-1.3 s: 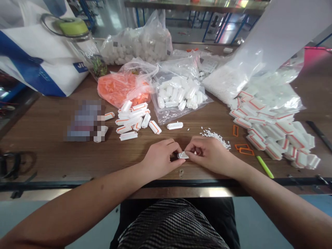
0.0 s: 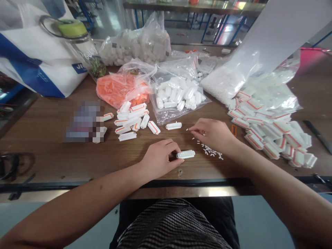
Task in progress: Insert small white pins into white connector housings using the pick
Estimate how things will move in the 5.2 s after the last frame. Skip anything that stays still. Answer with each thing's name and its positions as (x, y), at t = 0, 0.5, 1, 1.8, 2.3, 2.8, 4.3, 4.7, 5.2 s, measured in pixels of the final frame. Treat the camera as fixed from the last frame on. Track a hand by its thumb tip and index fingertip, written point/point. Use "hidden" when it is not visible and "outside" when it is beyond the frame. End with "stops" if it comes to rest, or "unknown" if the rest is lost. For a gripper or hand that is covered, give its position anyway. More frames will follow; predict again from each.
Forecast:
right hand: (194, 130)/(190, 133) (191, 126)/(192, 130) (191, 128)/(192, 131) (185, 155)/(184, 160) (187, 159)/(183, 159) (202, 125)/(200, 126) (189, 152)/(186, 155) (191, 152)/(189, 156) (208, 127)/(206, 129)

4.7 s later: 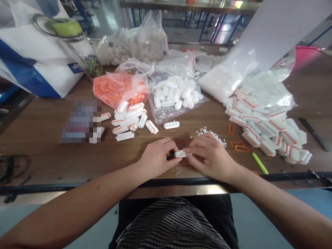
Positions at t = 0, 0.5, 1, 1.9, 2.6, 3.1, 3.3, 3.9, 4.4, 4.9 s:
right hand: (189, 150)/(186, 155) (205, 126)/(203, 128) (208, 126)/(208, 127) (185, 149)/(188, 154) (189, 149)/(191, 155) (204, 126)/(204, 129) (204, 128)/(207, 132) (205, 125)/(206, 129) (199, 130)/(199, 133) (182, 151)/(185, 156)

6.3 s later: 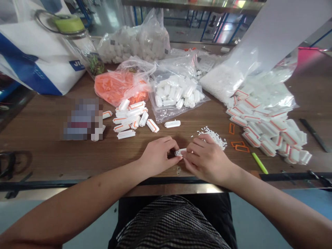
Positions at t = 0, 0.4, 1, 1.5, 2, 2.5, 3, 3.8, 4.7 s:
right hand: (183, 156)/(184, 160) (210, 125)/(209, 127) (211, 120)/(208, 123) (209, 124)/(210, 127) (188, 148)/(189, 152) (188, 148)/(189, 153) (188, 149)/(188, 155) (209, 125)/(207, 126) (201, 134)/(202, 138)

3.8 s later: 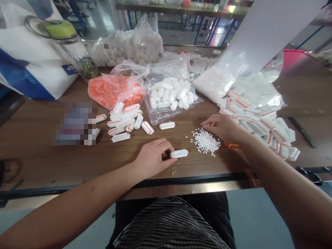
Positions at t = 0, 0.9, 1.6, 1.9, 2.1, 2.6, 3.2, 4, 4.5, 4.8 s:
right hand: (203, 126)/(202, 127) (195, 135)/(196, 138) (183, 152)/(183, 157) (188, 146)/(184, 147) (197, 128)/(195, 130) (193, 131)/(195, 135) (182, 150)/(185, 154) (204, 126)/(203, 128) (199, 129)/(200, 131) (201, 124)/(203, 128)

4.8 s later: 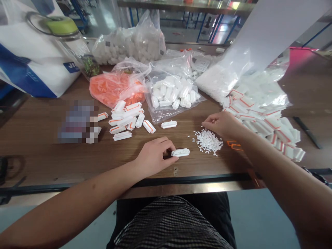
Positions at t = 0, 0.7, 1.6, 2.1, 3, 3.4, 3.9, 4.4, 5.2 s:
right hand: (203, 123)/(205, 127) (203, 127)/(202, 128) (185, 149)/(187, 153) (187, 152)/(187, 157) (189, 140)/(189, 144) (188, 148)/(189, 153) (187, 148)/(187, 154) (188, 151)/(188, 157) (198, 126)/(194, 128)

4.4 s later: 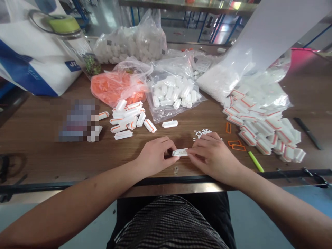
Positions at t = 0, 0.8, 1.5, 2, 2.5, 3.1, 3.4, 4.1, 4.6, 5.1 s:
right hand: (189, 150)/(189, 156) (199, 126)/(195, 128) (193, 139)/(194, 143) (188, 149)/(191, 155) (189, 153)/(187, 158) (206, 128)/(207, 131) (209, 125)/(210, 128) (210, 126)/(208, 127) (194, 142)/(196, 147) (186, 149)/(187, 154)

